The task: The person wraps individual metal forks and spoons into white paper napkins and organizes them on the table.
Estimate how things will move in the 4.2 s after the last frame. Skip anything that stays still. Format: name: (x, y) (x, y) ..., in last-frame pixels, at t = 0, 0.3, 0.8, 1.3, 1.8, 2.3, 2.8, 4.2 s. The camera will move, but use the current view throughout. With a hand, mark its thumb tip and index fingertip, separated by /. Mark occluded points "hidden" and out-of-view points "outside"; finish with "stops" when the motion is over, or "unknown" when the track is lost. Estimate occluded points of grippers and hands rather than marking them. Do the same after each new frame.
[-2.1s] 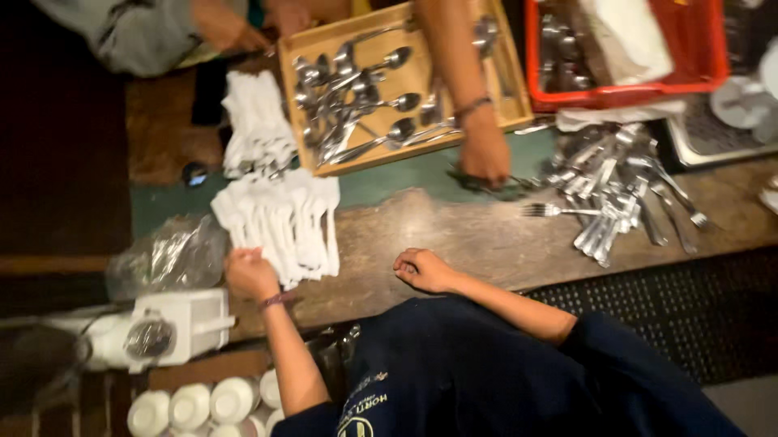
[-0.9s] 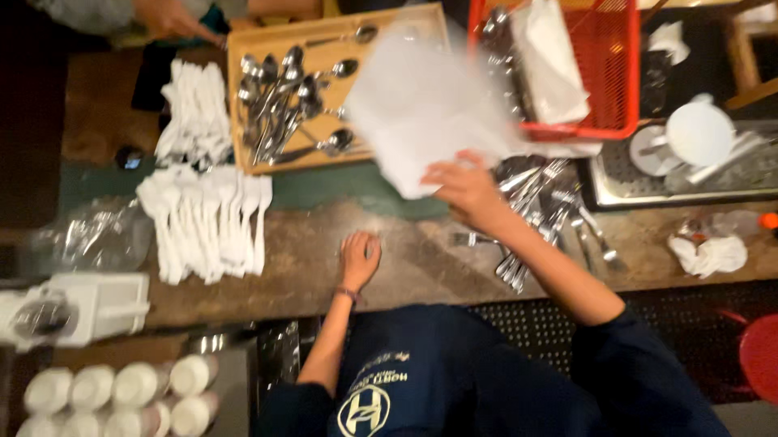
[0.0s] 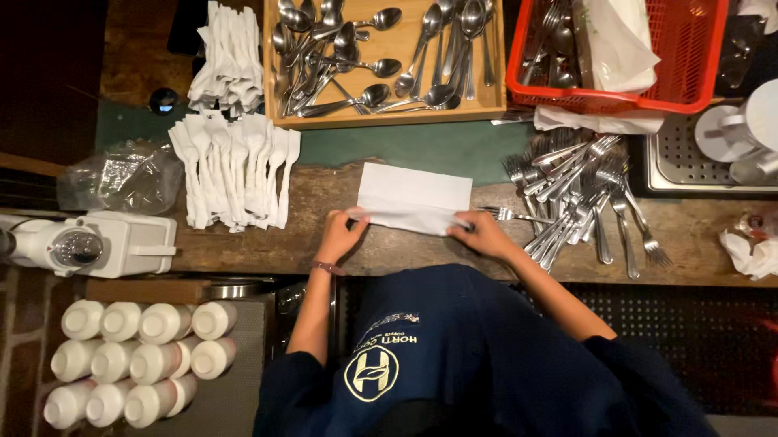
white paper napkin: (415, 200) (414, 193) (415, 193) (426, 199) (419, 197) (417, 192) (420, 185) (420, 178)
left hand: (367, 220)/(363, 214) (371, 198)/(367, 191) (374, 188)/(365, 186) (387, 204)/(384, 206) (382, 201)/(371, 190) (386, 191)/(378, 188) (389, 181)/(387, 177) (386, 219)/(389, 212)
right hand: (450, 232)/(451, 223) (456, 201)/(464, 200) (458, 206)/(465, 202) (432, 203)/(432, 185) (423, 186)/(419, 179) (422, 166)/(423, 164) (418, 168)/(422, 167) (452, 214)/(441, 200)

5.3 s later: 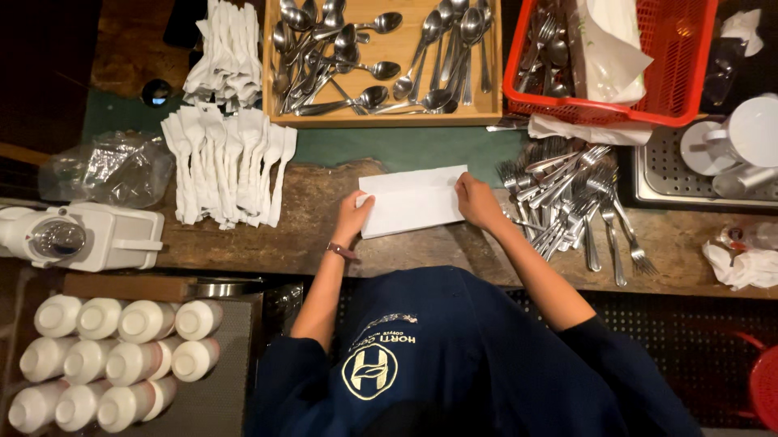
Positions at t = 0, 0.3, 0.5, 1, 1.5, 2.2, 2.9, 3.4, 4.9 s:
white paper napkin: (413, 200) (412, 196) (413, 195) (415, 196) (415, 197) (407, 198) (391, 194) stops
left hand: (373, 197)/(371, 199) (368, 187)/(364, 194) (369, 182)/(364, 185) (370, 183)/(364, 182) (401, 200)/(404, 188) (405, 211)/(398, 177) (380, 203)/(383, 169) (359, 211)/(358, 167) (375, 203)/(365, 163)
right hand: (458, 186)/(460, 186) (458, 176)/(458, 174) (455, 171)/(461, 171) (453, 168)/(463, 169) (455, 170)/(466, 167) (415, 205)/(431, 169) (416, 194)/(447, 166) (402, 194)/(426, 160) (409, 175)/(437, 147)

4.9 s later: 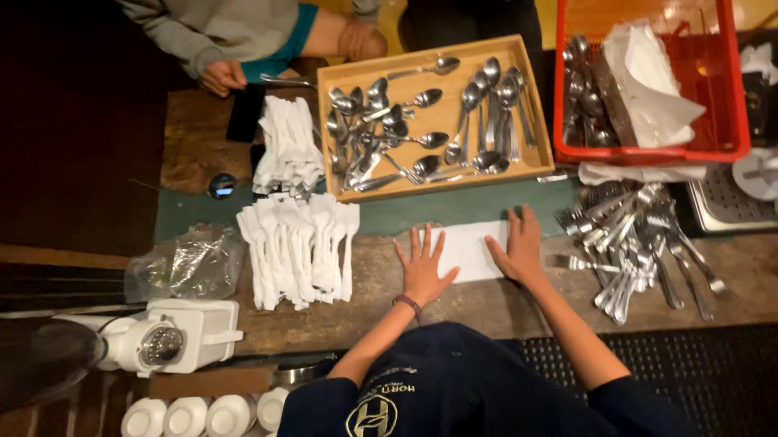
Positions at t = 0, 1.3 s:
metal spoon: (464, 166) (469, 136)
left hand: (457, 269)/(441, 232) (474, 275)/(456, 236)
right hand: (489, 238)/(512, 209) (510, 117)/(504, 122)

